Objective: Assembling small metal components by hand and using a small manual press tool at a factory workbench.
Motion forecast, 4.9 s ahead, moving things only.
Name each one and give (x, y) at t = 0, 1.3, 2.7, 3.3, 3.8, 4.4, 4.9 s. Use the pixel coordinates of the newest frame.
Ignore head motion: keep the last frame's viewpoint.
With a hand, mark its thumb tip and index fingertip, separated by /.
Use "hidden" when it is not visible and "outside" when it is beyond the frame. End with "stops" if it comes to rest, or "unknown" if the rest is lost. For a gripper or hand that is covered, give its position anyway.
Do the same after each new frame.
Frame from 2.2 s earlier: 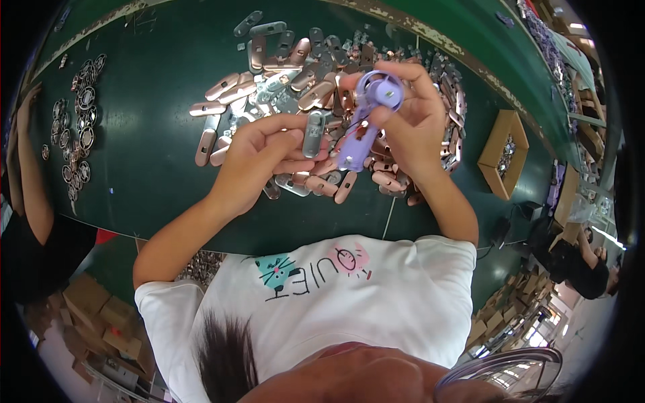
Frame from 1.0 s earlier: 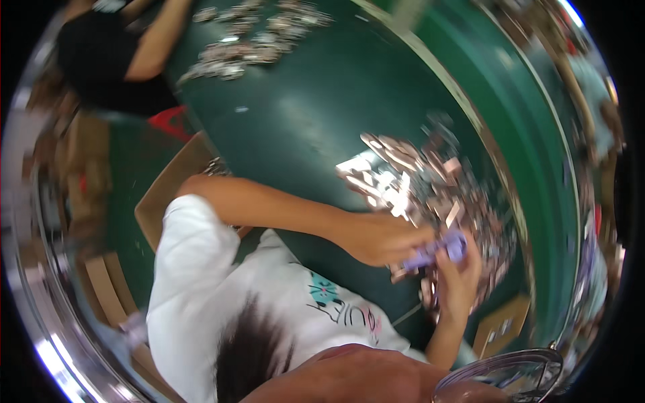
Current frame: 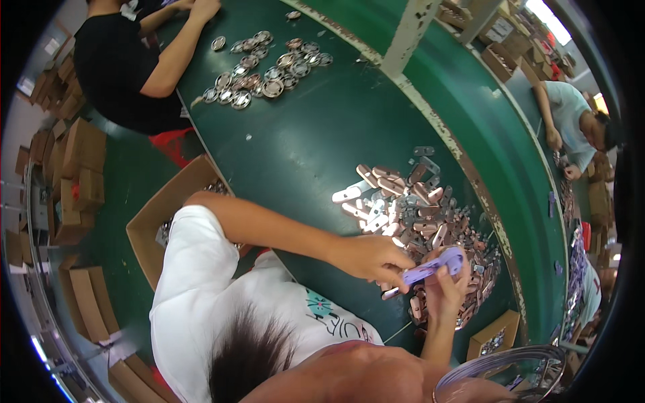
purple plastic mini fan housing: (435, 266) (434, 266) (552, 219) stops
oval metal cover plate: hidden hidden hidden (404, 253) (402, 241) (416, 225) (416, 223)
left hand: (402, 293)/(393, 286) (406, 286)/(427, 268) (393, 261)/(405, 255) (399, 255)/(409, 249) (405, 249)/(412, 235) (407, 230)/(411, 227) (408, 228)/(412, 226)
right hand: (440, 271)/(443, 250) (443, 263)/(461, 236) (494, 295)/(494, 296) (488, 298)/(489, 295) (496, 299)/(499, 295) (408, 250)/(419, 235) (407, 251)/(420, 232)

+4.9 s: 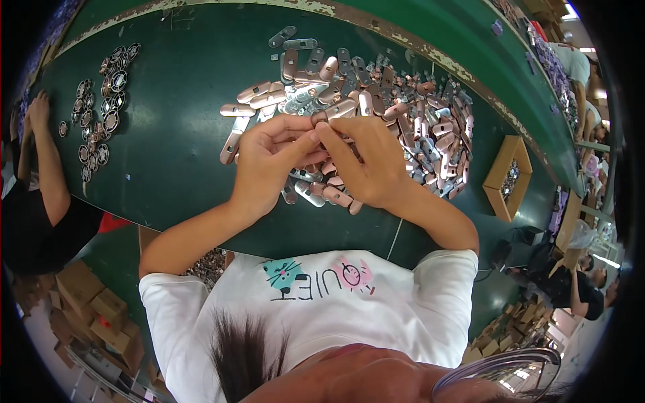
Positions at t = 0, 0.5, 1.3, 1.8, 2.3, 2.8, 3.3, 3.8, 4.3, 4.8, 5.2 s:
oval metal cover plate: (319, 120) (318, 131) (317, 129) (321, 133) (327, 130) (333, 127) (335, 143) (338, 151) hidden hidden hidden
purple plastic mini fan housing: hidden hidden hidden hidden outside outside outside outside (363, 113) (354, 124) (353, 122)
left hand: (313, 132)/(321, 125) (312, 129)/(317, 127) (310, 127)/(317, 122) (318, 133)/(320, 127) (330, 137)/(335, 131) (331, 140)/(336, 132) (332, 162)/(331, 158) (331, 161)/(334, 159) (316, 133)/(331, 132) (321, 142)/(339, 133) (321, 139)/(335, 135)
right hand: (334, 155)/(328, 128) (327, 137)/(324, 123) (330, 134)/(325, 120) (335, 135)/(328, 126) (346, 134)/(336, 125) (344, 137)/(336, 129) outside outside (393, 120)/(392, 63) (366, 118)/(348, 82) (360, 117)/(344, 82)

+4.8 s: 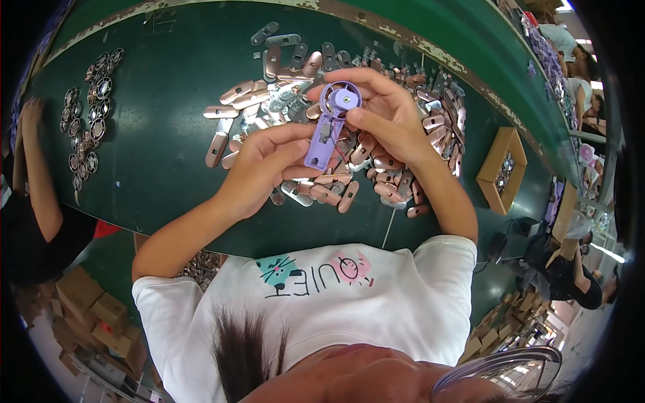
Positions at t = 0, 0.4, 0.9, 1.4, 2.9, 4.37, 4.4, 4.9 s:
purple plastic mini fan housing: (332, 123) (328, 122) (318, 129) (322, 137) (350, 125) (532, 22) stops
left hand: (304, 140)/(324, 130) (304, 137)/(320, 132) (302, 150)/(309, 138) (300, 150)/(310, 146) (324, 180)/(325, 153) (299, 157)/(307, 144) (299, 157)/(307, 145) (299, 158)/(297, 146)
right hand: (349, 114)/(330, 77) (343, 113)/(326, 77) (328, 140)/(321, 89) (331, 137)/(325, 99) (343, 126)/(347, 83) (454, 143)/(458, 136) (455, 143)/(459, 135) (459, 144)/(463, 137)

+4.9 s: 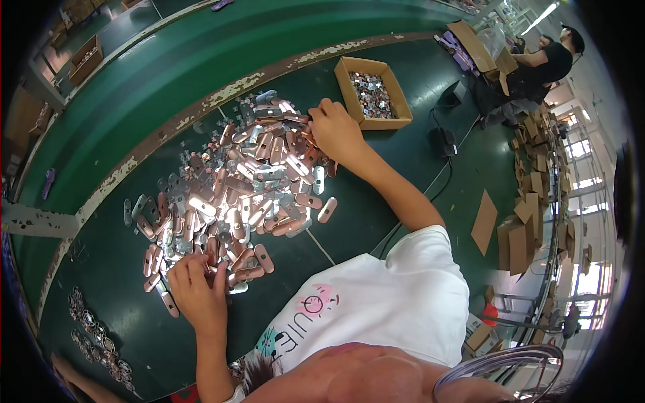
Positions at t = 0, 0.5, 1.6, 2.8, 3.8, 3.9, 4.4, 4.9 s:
oval metal cover plate: (212, 256) (208, 267) (176, 247) (185, 257) (216, 255) (211, 250) (197, 246) hidden
purple plastic mini fan housing: (48, 182) (48, 182) (48, 182) (48, 182) (91, 128) (92, 127) (143, 148) (157, 268)
left hand: (215, 265)/(204, 262) (208, 266)/(205, 265) (182, 263)/(177, 253) (184, 262)/(185, 260) (215, 266)/(214, 260) (209, 262)/(209, 255) (191, 258)/(195, 244) (197, 257)/(203, 242)
right hand: (315, 124)/(314, 115) (313, 119)/(315, 117) (189, 247)/(179, 240) (193, 257)/(181, 254) (95, 126)/(97, 107) (98, 118)/(104, 98) (130, 134)/(126, 121) (193, 242)/(161, 219)

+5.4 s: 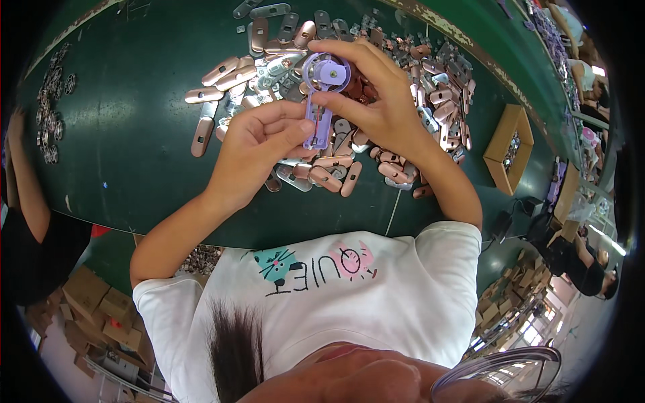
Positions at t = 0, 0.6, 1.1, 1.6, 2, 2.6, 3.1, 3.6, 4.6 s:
purple plastic mini fan housing: (324, 99) (336, 97) (337, 103) (338, 105) (340, 107) (331, 123) (370, 88) (330, 75) hidden
left hand: (302, 120)/(315, 112) (291, 123)/(301, 109) (284, 120)/(290, 100) (294, 153)/(267, 138) (303, 160)/(285, 147) (302, 161)/(298, 131) (321, 149)/(323, 99) (310, 132)/(298, 81) (312, 157)/(322, 136)
right hand: (321, 99)/(319, 47) (320, 106)/(313, 69) (319, 108)/(311, 67) (321, 111)/(306, 71) (320, 107)/(305, 69) (313, 123)/(299, 84) (352, 96)/(350, 39) (342, 60)/(339, 21) (370, 109)/(370, 98)

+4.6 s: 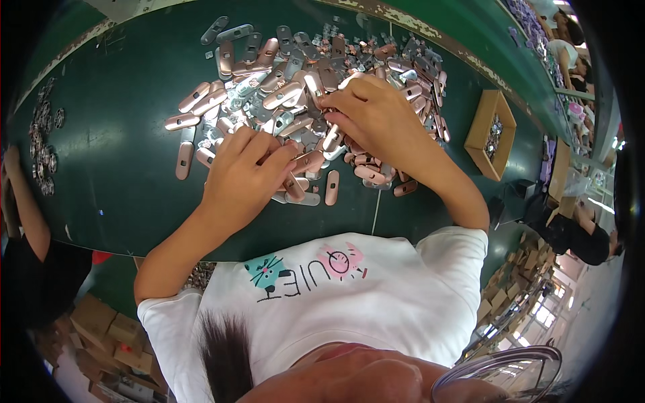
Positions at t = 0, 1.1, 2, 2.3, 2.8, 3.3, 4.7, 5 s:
oval metal cover plate: hidden (274, 135) (275, 130) (275, 132) (284, 152) (309, 162) (308, 206) (295, 211)
left hand: (287, 169)/(292, 149) (263, 133)/(267, 117) (262, 133)/(273, 116) (266, 134)/(275, 125) (278, 157)/(286, 155) (304, 173)/(302, 162) (306, 184)/(311, 182) (260, 200)/(258, 193)
right hand: (336, 116)/(335, 106) (283, 132)/(277, 119) (287, 129)/(280, 117) (286, 134)/(281, 122) (317, 99)/(314, 88) outside unknown

